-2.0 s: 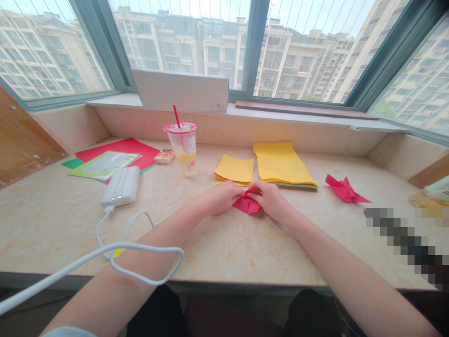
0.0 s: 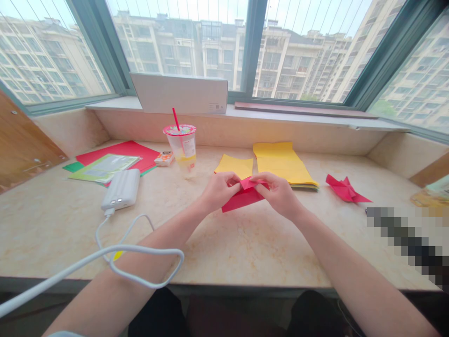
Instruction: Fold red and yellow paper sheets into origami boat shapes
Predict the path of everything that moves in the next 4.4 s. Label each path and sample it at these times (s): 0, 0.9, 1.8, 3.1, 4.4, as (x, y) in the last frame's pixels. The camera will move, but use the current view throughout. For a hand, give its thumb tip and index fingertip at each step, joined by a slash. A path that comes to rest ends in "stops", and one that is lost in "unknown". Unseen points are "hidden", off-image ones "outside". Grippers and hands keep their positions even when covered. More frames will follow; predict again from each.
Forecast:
partly folded red paper sheet: (243, 197) (242, 200) (248, 195) (260, 199) (254, 194)
left hand: (242, 185)/(243, 188) (248, 187)/(245, 190) (251, 178)/(245, 188) (255, 184)/(255, 189) (249, 180)/(248, 186)
right hand: (256, 186)/(250, 182) (252, 189)/(243, 182) (254, 184)/(256, 167) (256, 188)/(258, 186) (250, 186)/(250, 184)

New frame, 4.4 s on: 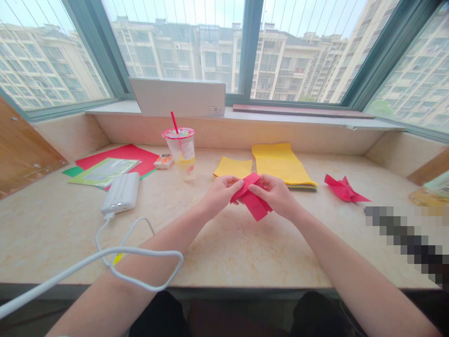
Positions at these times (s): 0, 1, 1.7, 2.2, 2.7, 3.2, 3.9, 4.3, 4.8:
partly folded red paper sheet: (253, 196) (251, 194) (252, 195) (254, 196) (253, 197) (252, 206) (253, 206) (252, 202) (248, 202)
left hand: (248, 182)/(247, 188) (247, 179)/(247, 187) (249, 181)/(246, 178) (251, 183)/(255, 176) (254, 187)/(254, 177) (256, 197)/(251, 190) (252, 197)/(249, 192) (252, 188)/(251, 183) (247, 188)/(250, 186)
right hand: (249, 187)/(249, 185) (265, 175)/(261, 179) (261, 176)/(259, 180) (263, 176)/(259, 179) (258, 181)/(257, 185) (254, 185)/(252, 190) (257, 183)/(257, 188) stops

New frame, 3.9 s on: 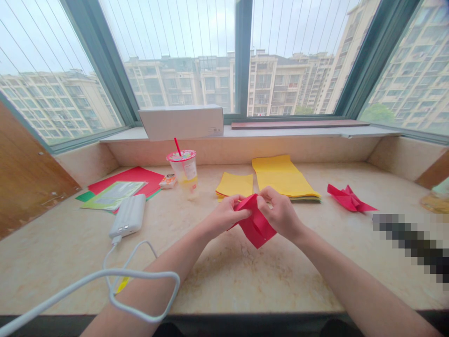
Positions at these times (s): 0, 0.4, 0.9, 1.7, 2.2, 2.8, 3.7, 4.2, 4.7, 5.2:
left hand: (254, 213)/(251, 208) (253, 204)/(253, 198) (248, 204)/(252, 201) (251, 207)/(249, 200) (253, 217)/(250, 203) (249, 218)/(249, 203) (250, 204)/(252, 199) (248, 206)/(250, 200) (245, 206)/(248, 200) (245, 209)/(244, 201)

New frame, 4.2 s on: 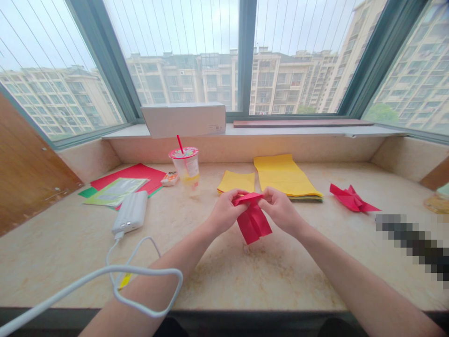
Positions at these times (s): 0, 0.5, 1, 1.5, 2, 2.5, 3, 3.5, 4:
partly folded red paper sheet: (252, 217) (251, 215) (250, 219) (249, 204) (254, 218) (245, 198) (246, 205) (252, 211) (241, 193)
left hand: (251, 204)/(252, 198) (248, 204)/(250, 198) (248, 207)/(246, 199) (249, 195)/(246, 193) (253, 205)/(251, 208) (244, 191)/(242, 189) (246, 195)/(250, 193) (254, 205)/(254, 202) (240, 188)/(240, 186)
right hand: (256, 201)/(261, 203) (257, 199)/(264, 198) (254, 198)/(259, 201) (261, 189)/(262, 183) (252, 203)/(253, 204) (255, 206)/(247, 189) (255, 203)/(247, 201) (255, 197)/(258, 191) (253, 196)/(253, 187)

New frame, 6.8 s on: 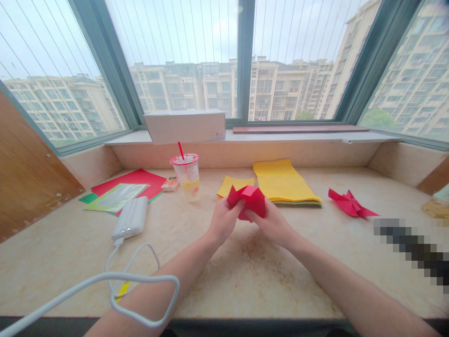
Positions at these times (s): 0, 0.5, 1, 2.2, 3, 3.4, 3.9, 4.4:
partly folded red paper sheet: (248, 201) (247, 203) (246, 208) (255, 203) (253, 202) (253, 205) (252, 208) (252, 213)
left hand: (246, 200)/(248, 199) (248, 198)/(251, 203) (241, 198)/(243, 199) (250, 204)/(250, 198) (247, 199)/(247, 197) (247, 196)/(253, 204) (249, 200)/(249, 209) (251, 208)/(250, 208)
right hand: (247, 209)/(246, 200) (252, 204)/(252, 196) (251, 210)/(251, 198) (268, 196)/(264, 195) (259, 195)/(264, 184) (258, 198)/(262, 184) (258, 195)/(252, 201) (257, 199)/(253, 203)

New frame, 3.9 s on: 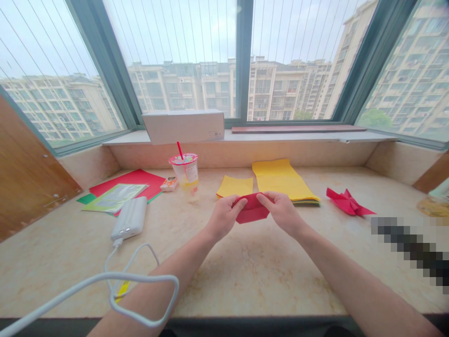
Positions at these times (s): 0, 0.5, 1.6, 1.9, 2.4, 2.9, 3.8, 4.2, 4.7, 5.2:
partly folded red paper sheet: (251, 208) (251, 212) (254, 205) (252, 203) (252, 198) (251, 196) (251, 202) (247, 200) (245, 202) (249, 211)
left hand: (248, 200)/(248, 209) (250, 207)/(250, 207) (252, 208)/(250, 205) (247, 204)/(249, 201) (244, 199)/(249, 189) (247, 204)/(249, 199) (243, 203)/(241, 213) (239, 206)/(238, 212) (233, 202)/(230, 212) unknown
right hand: (257, 195)/(251, 200) (256, 198)/(252, 202) (258, 196)/(256, 189) (257, 196)/(258, 185) (252, 197)/(251, 200) (249, 200)/(246, 201) (253, 196)/(251, 198) (256, 197)/(250, 199) (257, 201)/(254, 201) (256, 207)/(251, 203)

